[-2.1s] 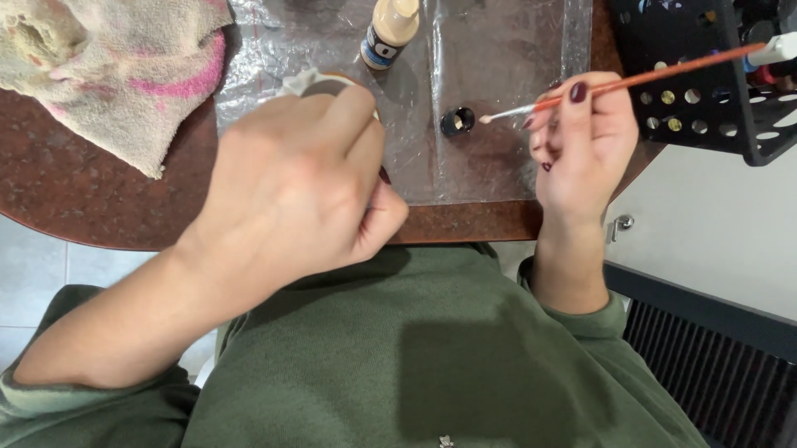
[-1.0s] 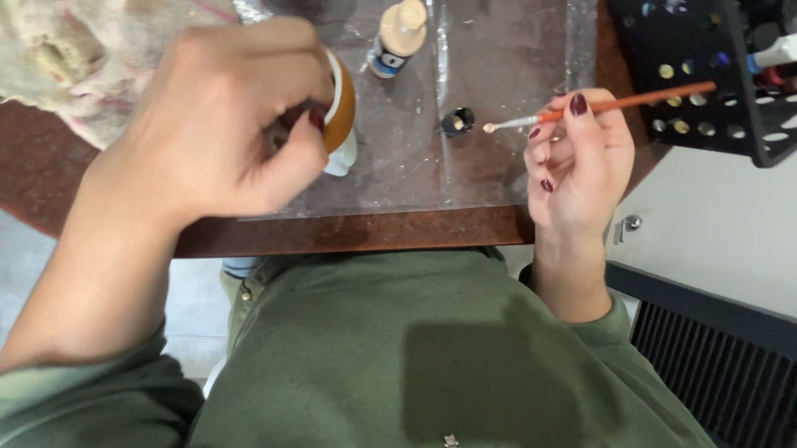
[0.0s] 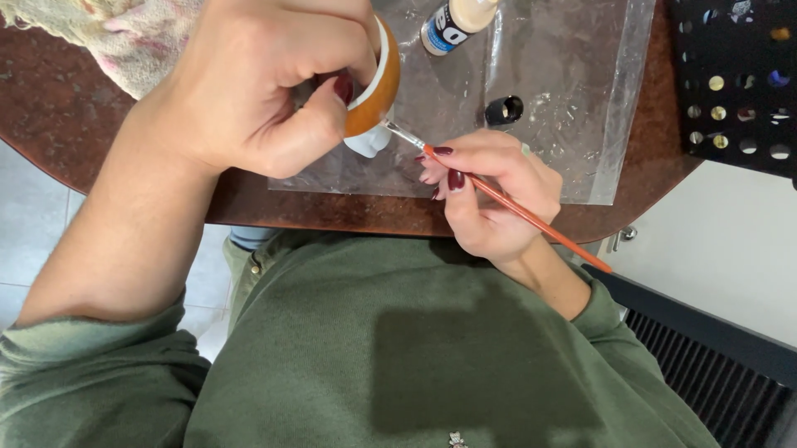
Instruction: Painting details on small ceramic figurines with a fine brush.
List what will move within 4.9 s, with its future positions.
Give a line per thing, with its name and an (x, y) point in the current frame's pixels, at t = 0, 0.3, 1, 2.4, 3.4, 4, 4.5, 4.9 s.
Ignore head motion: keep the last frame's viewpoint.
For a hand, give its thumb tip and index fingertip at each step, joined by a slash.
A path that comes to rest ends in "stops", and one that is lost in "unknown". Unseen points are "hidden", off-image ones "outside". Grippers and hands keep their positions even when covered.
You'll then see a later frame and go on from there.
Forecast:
orange-handled paintbrush: (493, 194) (490, 186) (489, 176) (488, 200) (490, 181) (485, 188) (483, 191) (490, 195)
ochre and white ceramic figurine pot: (370, 90) (368, 85) (370, 78) (398, 67) (389, 71) (394, 67) (392, 69) (393, 75)
left hand: (316, 91)/(331, 97) (317, 82)/(331, 85) (330, 83)/(327, 75) (361, 83)/(365, 71) (344, 91)/(358, 75) (359, 75)/(362, 66) (356, 83)/(359, 67) (356, 91)/(364, 73)
right hand: (453, 165)/(446, 152) (449, 162)/(441, 144) (446, 151)/(441, 138) (447, 169)/(449, 153) (451, 151)/(451, 129) (445, 157)/(443, 141) (443, 163)/(440, 147) (449, 161)/(447, 151)

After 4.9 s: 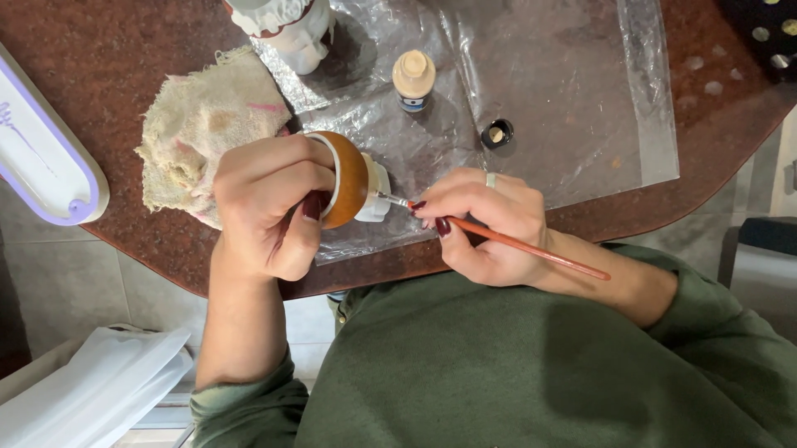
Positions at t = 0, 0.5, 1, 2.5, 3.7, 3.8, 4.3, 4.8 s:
orange-handled paintbrush: (489, 234) (494, 231) (498, 223) (710, 84) (498, 271) (499, 274) (510, 266) (507, 261)
ochre and white ceramic figurine pot: (349, 180) (349, 183) (351, 185) (380, 200) (341, 204) (340, 206) hidden hidden
left hand: (320, 210)/(325, 190) (320, 214)/(325, 194) (321, 217)/(327, 196) (364, 241)/(346, 226) (341, 230)/(332, 211) (341, 230)/(331, 212) (391, 220)/(355, 213) (397, 218)/(359, 209)
right hand: (440, 215)/(430, 211) (447, 211)/(433, 204) (454, 201)/(441, 195) (611, 114)/(599, 108) (457, 240)/(442, 239) (456, 245)/(440, 242) (464, 239)/(447, 234) (459, 234)/(445, 233)

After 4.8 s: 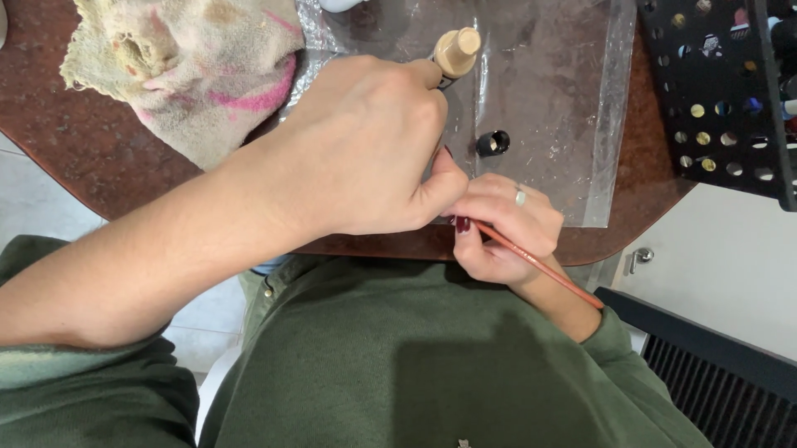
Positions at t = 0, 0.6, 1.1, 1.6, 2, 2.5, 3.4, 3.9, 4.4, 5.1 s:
orange-handled paintbrush: (504, 241) (492, 257) (482, 260) (476, 257) (475, 261) (474, 258) (467, 255) (467, 254) (481, 252) (643, 147)
left hand: (441, 162)/(396, 144) (449, 140)/(401, 126) (442, 125)/(398, 111) (440, 118)/(393, 105) (435, 114)/(391, 101) (431, 110)/(391, 99) (429, 101)/(386, 95) (430, 101)/(388, 91) (431, 99)/(389, 93) (397, 142)/(396, 127)
right hand: (460, 209)/(455, 202) (455, 212)/(449, 201) (446, 213)/(439, 201) (439, 217)/(433, 206) (446, 219)/(438, 209) (440, 219)/(434, 208) (443, 225)/(431, 212) (438, 224)/(428, 212) (453, 216)/(449, 207) (577, 132)/(567, 133)

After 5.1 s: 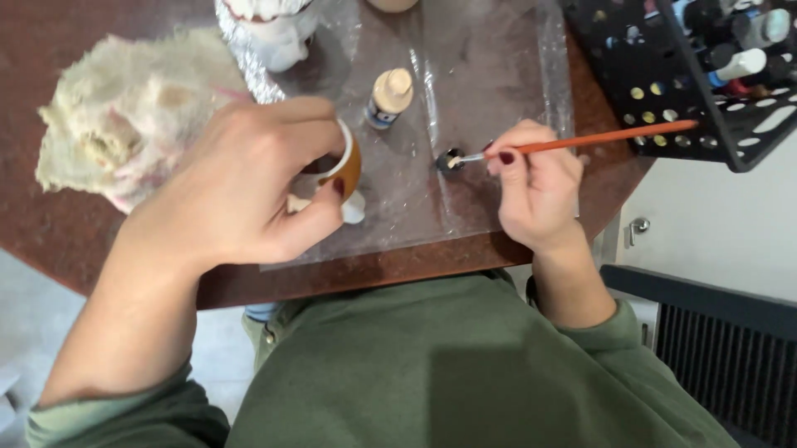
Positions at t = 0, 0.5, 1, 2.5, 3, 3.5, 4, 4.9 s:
orange-handled paintbrush: (570, 143) (576, 148) (476, 246) (466, 253) (452, 292) (453, 297) (573, 180) (585, 141)
ochre and white ceramic figurine pot: (342, 171) (345, 172) (330, 181) (330, 183) (332, 178) stops
left hand: (327, 193)/(326, 178) (329, 190)/(324, 174) (314, 187)/(319, 177) (312, 185)/(315, 172) (314, 187)/(317, 180) (317, 187)/(314, 180) stops
right hand: (508, 140)/(500, 143) (502, 152)/(497, 154) (430, 235)/(417, 230) (429, 238)/(416, 231) (419, 264)/(411, 257) (417, 270)/(409, 263) (511, 176)/(500, 173) (565, 141)/(548, 144)

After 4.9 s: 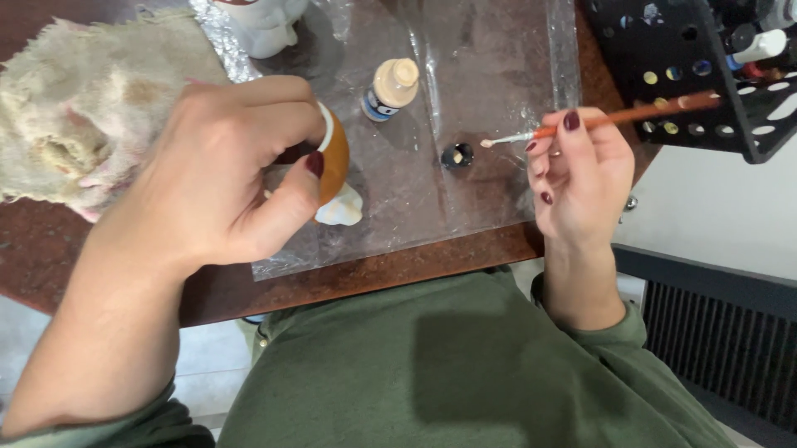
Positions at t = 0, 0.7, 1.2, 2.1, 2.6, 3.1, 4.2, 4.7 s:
orange-handled paintbrush: (598, 121) (452, 288) (436, 297) (469, 252) (499, 255) (494, 274) (453, 333) (539, 240)
ochre and white ceramic figurine pot: (330, 164) (325, 162) (323, 161) (326, 158) (334, 163) (342, 173) (342, 179) (339, 180)
left hand: (302, 173)/(298, 165) (314, 167)/(306, 160) (317, 162)/(308, 152) (321, 171)/(305, 161) (337, 185)/(308, 171) (347, 188)/(316, 175) (349, 191)/(315, 179) (341, 199)/(307, 188)
right hand: (576, 119)/(558, 123) (422, 258)/(408, 252) (404, 263)/(391, 257) (427, 226)/(411, 218) (438, 228)/(423, 228) (429, 237)/(410, 230) (403, 282)/(391, 268) (490, 219)/(469, 214)

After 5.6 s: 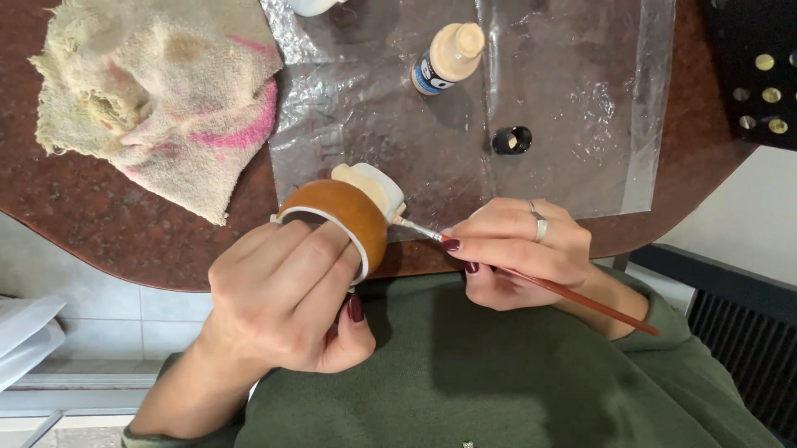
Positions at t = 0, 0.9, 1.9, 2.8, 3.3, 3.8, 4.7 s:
orange-handled paintbrush: (521, 274) (536, 184) (530, 175) (532, 263) (546, 260) (522, 280) (611, 267)
ochre and white ceramic figurine pot: (342, 218) (346, 218) (349, 216) (352, 203) (352, 203) (362, 193) (316, 160)
left hand: (358, 297)/(354, 249) (361, 295)/(355, 249) (362, 298)/(359, 252) (362, 273)/(352, 214) (362, 269)/(353, 211) (376, 262)/(364, 205) (271, 195)/(283, 149)
right hand: (468, 251)/(462, 242) (485, 198)/(468, 200) (479, 191)/(459, 195) (469, 230)/(462, 221) (477, 228)/(468, 225) (460, 237)/(453, 228) (554, 233)/(552, 220)

